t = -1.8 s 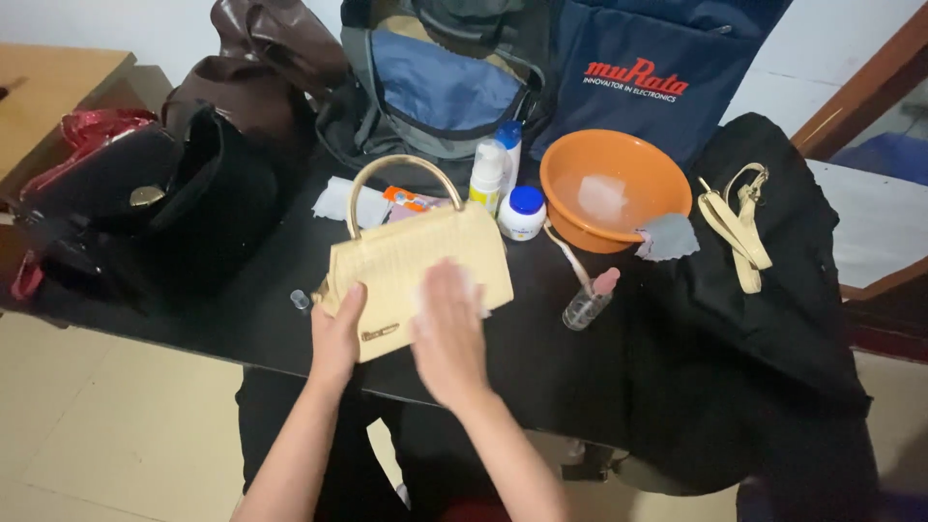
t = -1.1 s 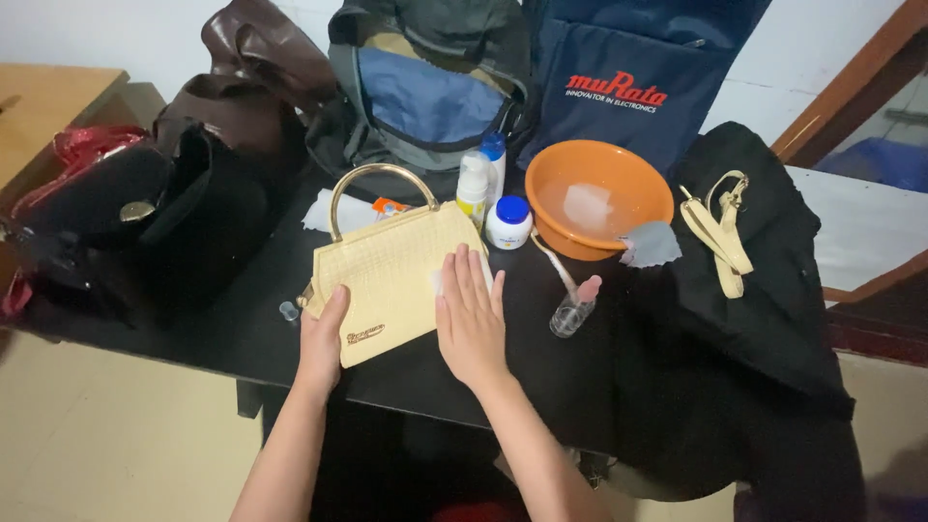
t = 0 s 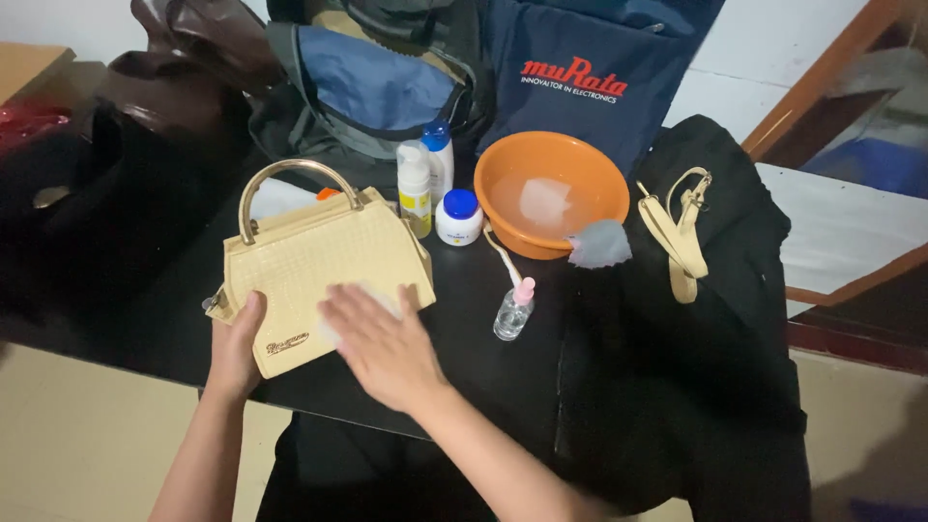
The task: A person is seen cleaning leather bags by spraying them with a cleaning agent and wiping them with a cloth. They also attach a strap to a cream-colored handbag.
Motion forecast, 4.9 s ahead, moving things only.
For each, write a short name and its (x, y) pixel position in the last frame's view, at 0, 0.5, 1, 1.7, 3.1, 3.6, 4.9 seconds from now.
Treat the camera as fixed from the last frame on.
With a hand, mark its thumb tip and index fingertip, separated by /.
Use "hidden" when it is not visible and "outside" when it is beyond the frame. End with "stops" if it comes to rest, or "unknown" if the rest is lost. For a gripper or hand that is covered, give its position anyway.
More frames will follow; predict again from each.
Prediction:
cream handbag: (325, 280) (323, 287) (349, 303) (355, 301) (352, 297) (360, 296) (345, 298)
white wiping cloth: (354, 315) (396, 276) (380, 263) (320, 246) (356, 326) (293, 283) (410, 280)
left hand: (274, 286)/(273, 264) (253, 294)/(267, 273) (279, 296)/(303, 281) (257, 296)/(303, 283) (259, 296)/(296, 292) (286, 295)/(291, 304) (268, 288)/(292, 309)
right hand: (335, 345)/(319, 304) (375, 300)/(384, 252) (371, 295)/(365, 246) (289, 275)/(307, 220) (350, 363)/(335, 318) (264, 339)/(280, 273) (408, 315)/(400, 271)

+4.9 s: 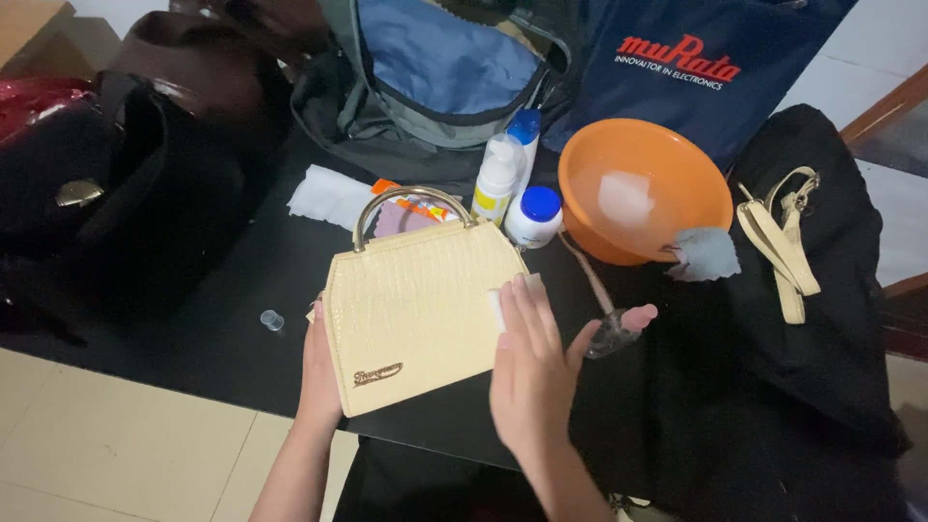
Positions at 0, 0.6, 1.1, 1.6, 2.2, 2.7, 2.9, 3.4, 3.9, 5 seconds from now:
cream handbag: (423, 312) (429, 312) (435, 318) (431, 307) (426, 298) (418, 305) (410, 314) (408, 292) (421, 301) (430, 308)
white wiping cloth: (513, 302) (510, 303) (415, 285) (376, 353) (528, 304) (384, 425) (559, 443) (645, 358) (671, 374) (671, 374)
clear spray bottle with pink top: (616, 332) (616, 332) (616, 332) (616, 332) (616, 332) (616, 332) (616, 332) (616, 332) (617, 359) (553, 306)
left hand: (341, 302)/(365, 325) (335, 302)/(365, 326) (331, 312)/(355, 334) (331, 303)/(354, 318) (373, 325)/(370, 289) (342, 315)/(355, 303) (325, 329)/(351, 320) (358, 330)/(381, 322) (358, 355)/(392, 327) (365, 356)/(388, 323)
right hand: (508, 340)/(499, 290) (507, 338)/(491, 292) (415, 327)/(399, 274) (376, 402)/(362, 347) (530, 339)/(514, 302) (402, 451)/(374, 434) (585, 430)/(564, 420) (613, 342)/(652, 314) (645, 330)/(613, 375) (536, 313)/(552, 269)

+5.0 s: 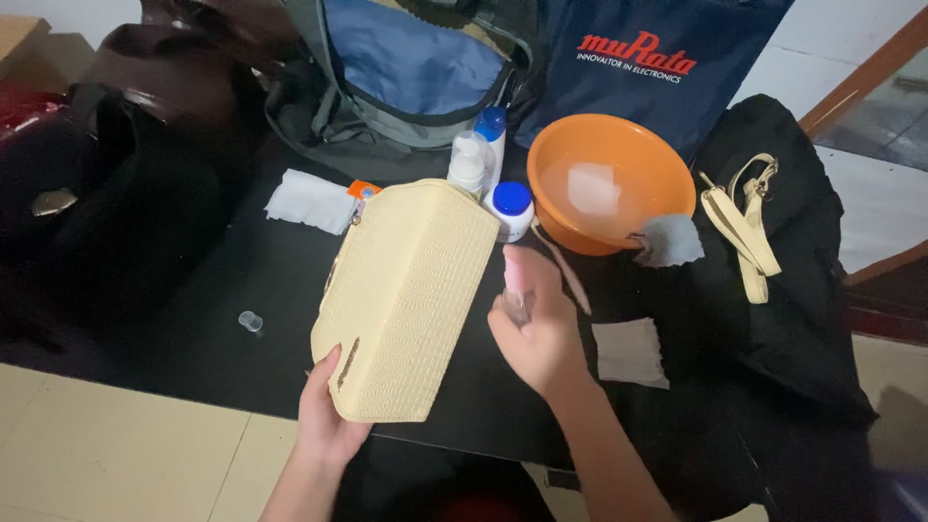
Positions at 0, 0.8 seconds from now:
clear spray bottle with pink top: (518, 291) (555, 335)
right hand: (504, 300)/(515, 256) (528, 334)/(589, 299)

